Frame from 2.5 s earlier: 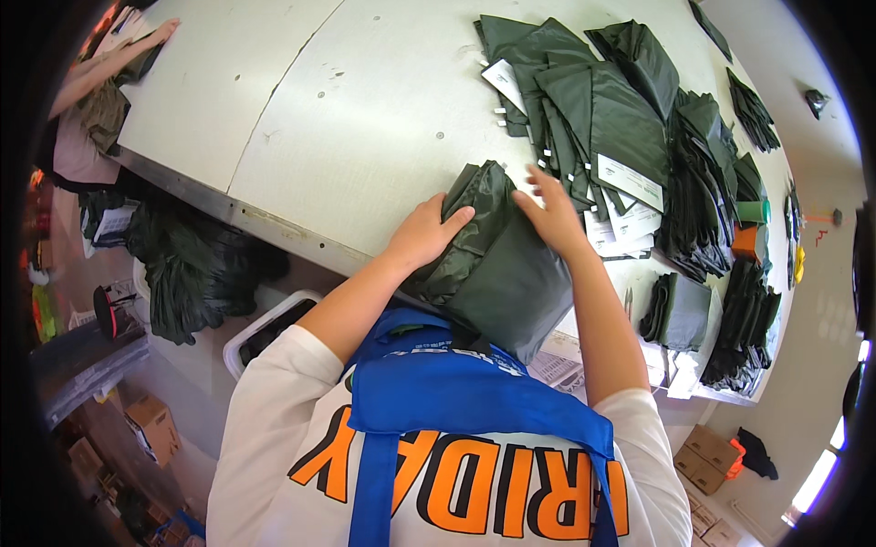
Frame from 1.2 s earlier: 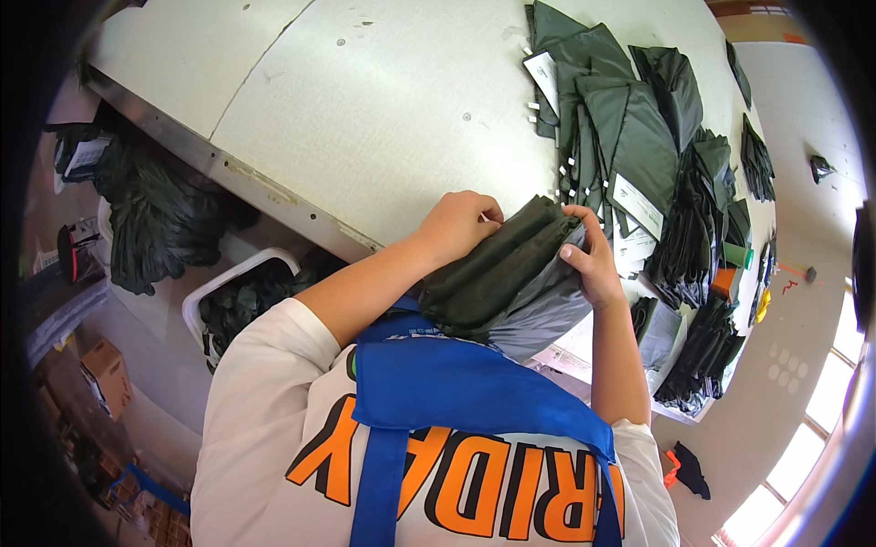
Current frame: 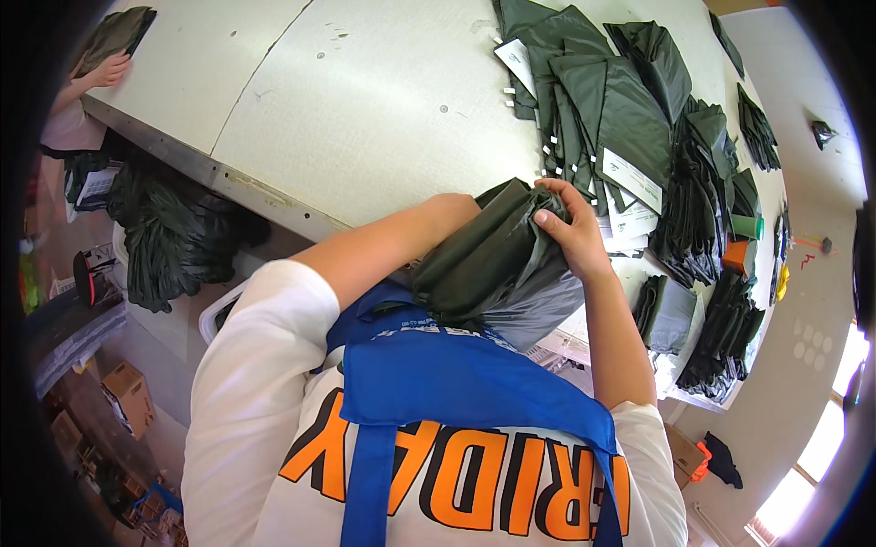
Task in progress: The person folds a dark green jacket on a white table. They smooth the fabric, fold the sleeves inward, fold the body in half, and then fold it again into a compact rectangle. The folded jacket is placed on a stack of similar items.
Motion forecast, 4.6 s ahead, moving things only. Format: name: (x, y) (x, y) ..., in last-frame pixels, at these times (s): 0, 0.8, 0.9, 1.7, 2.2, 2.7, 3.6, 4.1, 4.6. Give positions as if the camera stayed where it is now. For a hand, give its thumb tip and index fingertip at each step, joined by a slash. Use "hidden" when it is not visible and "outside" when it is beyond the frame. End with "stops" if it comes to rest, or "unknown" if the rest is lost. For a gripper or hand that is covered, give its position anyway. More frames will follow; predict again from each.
dark green jacket in zip pouch: (498, 265) (483, 256) (492, 255) (494, 253) (496, 241) (516, 234) (518, 231) (514, 223) (498, 214)
left hand: (480, 237)/(470, 229) (467, 183)/(463, 174) (465, 185)/(463, 178) (482, 202)/(477, 199) (416, 230)/(419, 234) (451, 202)/(456, 208) (454, 235)/(447, 235) (450, 233)/(445, 225) (438, 195)/(435, 173)
right hand: (533, 215)/(539, 185) (509, 207)/(506, 192) (506, 203)/(499, 187) (497, 199)/(512, 181) (482, 263)/(505, 226) (488, 242)/(499, 219) (469, 254)/(463, 219) (455, 242)/(464, 228) (470, 210)/(490, 185)

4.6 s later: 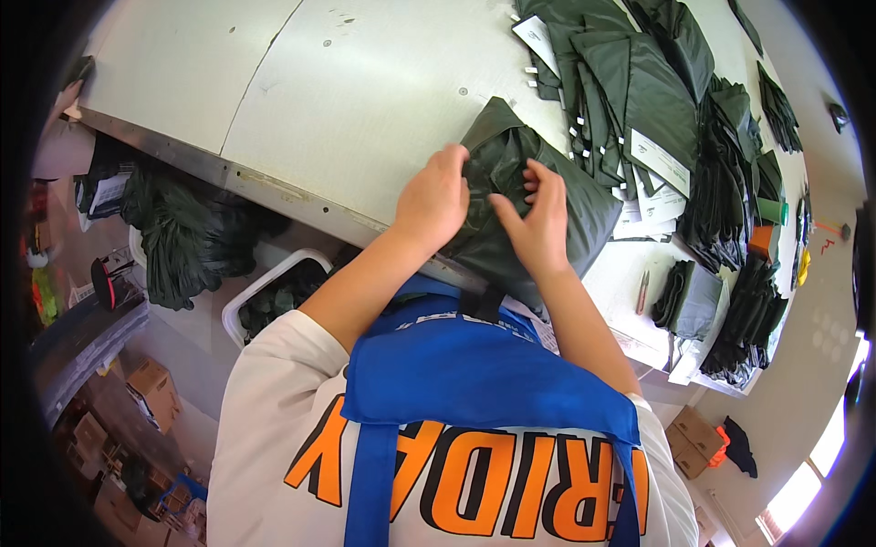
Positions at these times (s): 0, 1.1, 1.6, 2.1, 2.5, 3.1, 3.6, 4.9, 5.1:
dark green jacket in zip pouch: (527, 202) (535, 208) (529, 206) (544, 213) (544, 208) (538, 207) (535, 205) (494, 240) (495, 239)
left hand: (464, 182)/(460, 160) (497, 189)/(489, 187) (493, 190)/(486, 187) (500, 189)/(494, 182) (470, 257)/(461, 247) (473, 249)/(467, 242) (470, 237)/(460, 232) (428, 204)/(414, 199) (458, 196)/(445, 188)
right hand: (498, 198)/(518, 172) (478, 220)/(482, 190) (516, 199)/(535, 175) (477, 265)/(472, 252) (495, 249)/(493, 238) (491, 240)/(488, 232) (481, 238)/(479, 227) (493, 198)/(517, 157) (488, 214)/(514, 171)

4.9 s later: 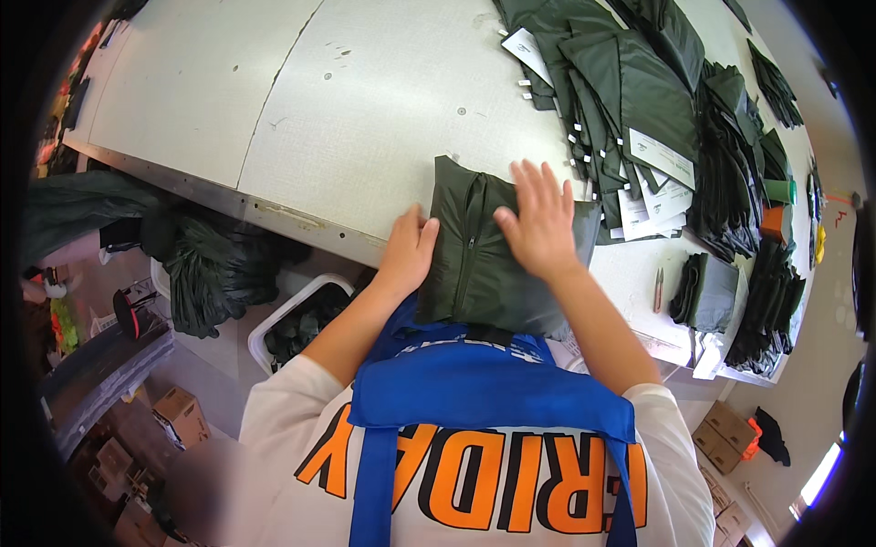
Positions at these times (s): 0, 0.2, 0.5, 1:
left hand: (437, 224)/(425, 220) (465, 214)/(453, 208) (480, 217)/(451, 203) (477, 239)/(450, 198)
right hand: (498, 213)/(517, 171) (496, 229)/(516, 185) (499, 223)/(515, 186) (496, 250)/(498, 244)

